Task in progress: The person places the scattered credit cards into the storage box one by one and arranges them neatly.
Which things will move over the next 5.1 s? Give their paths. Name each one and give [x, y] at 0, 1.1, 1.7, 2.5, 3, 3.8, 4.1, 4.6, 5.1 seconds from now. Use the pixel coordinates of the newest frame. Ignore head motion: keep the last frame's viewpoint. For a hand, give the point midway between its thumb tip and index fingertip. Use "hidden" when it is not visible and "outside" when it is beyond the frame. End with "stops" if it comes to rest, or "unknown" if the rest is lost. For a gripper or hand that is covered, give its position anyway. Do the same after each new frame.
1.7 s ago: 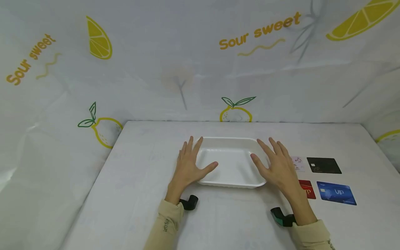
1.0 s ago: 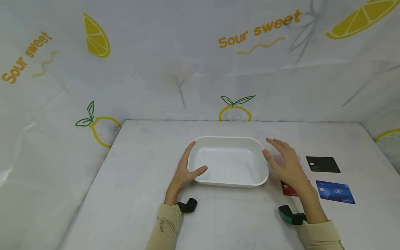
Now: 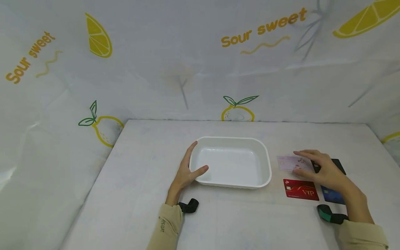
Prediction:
pink floral card: [294, 163] [293, 163] [294, 163] [292, 162] [292, 160] [288, 152] [282, 150] [262, 149] [239, 150]
right hand: [300, 164] [301, 165] [300, 165] [300, 165] [300, 163] [297, 155] [291, 152] [272, 150] [248, 152]

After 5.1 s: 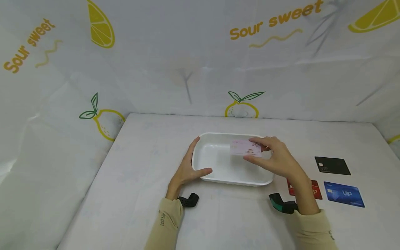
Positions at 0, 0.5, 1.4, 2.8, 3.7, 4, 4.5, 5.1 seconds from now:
pink floral card: [246, 148] [233, 150] [216, 153] stops
right hand: [253, 150] [239, 152] [222, 155] stops

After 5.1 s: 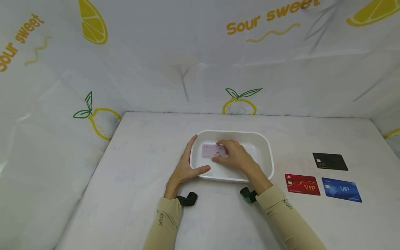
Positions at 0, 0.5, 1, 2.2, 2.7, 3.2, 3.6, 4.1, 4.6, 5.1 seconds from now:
right hand: [220, 153] [222, 151] [227, 152] [251, 165] [270, 171] [293, 181] [304, 184] [309, 186] [314, 187] [313, 187]

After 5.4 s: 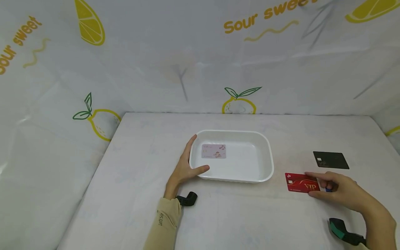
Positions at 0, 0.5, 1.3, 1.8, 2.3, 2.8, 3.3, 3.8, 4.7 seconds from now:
red VIP card: [302, 183] [303, 182] [303, 181] [302, 181] [302, 177] [304, 173] [302, 168] [290, 162] [263, 154]
right hand: [314, 185] [314, 186] [313, 186] [313, 186] [311, 182] [315, 179] [314, 173] [302, 169] [273, 158]

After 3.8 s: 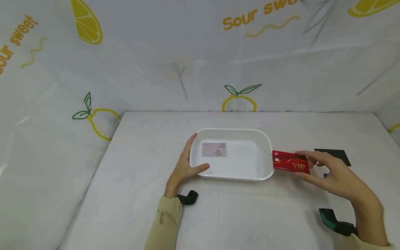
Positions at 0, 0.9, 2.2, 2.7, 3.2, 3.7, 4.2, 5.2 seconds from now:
red VIP card: [291, 162] [263, 154] [248, 150] [245, 150] stops
right hand: [303, 167] [274, 157] [257, 153] [254, 153] stops

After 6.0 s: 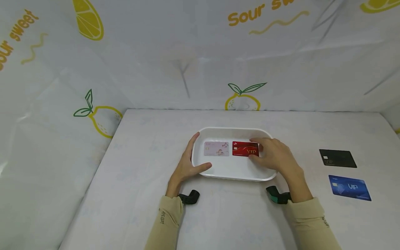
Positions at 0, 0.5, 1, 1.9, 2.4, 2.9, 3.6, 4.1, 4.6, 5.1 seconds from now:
right hand: [256, 151] [257, 150] [264, 150] [284, 147] [306, 146] [336, 145] [344, 147] [348, 154] [344, 154] [342, 160]

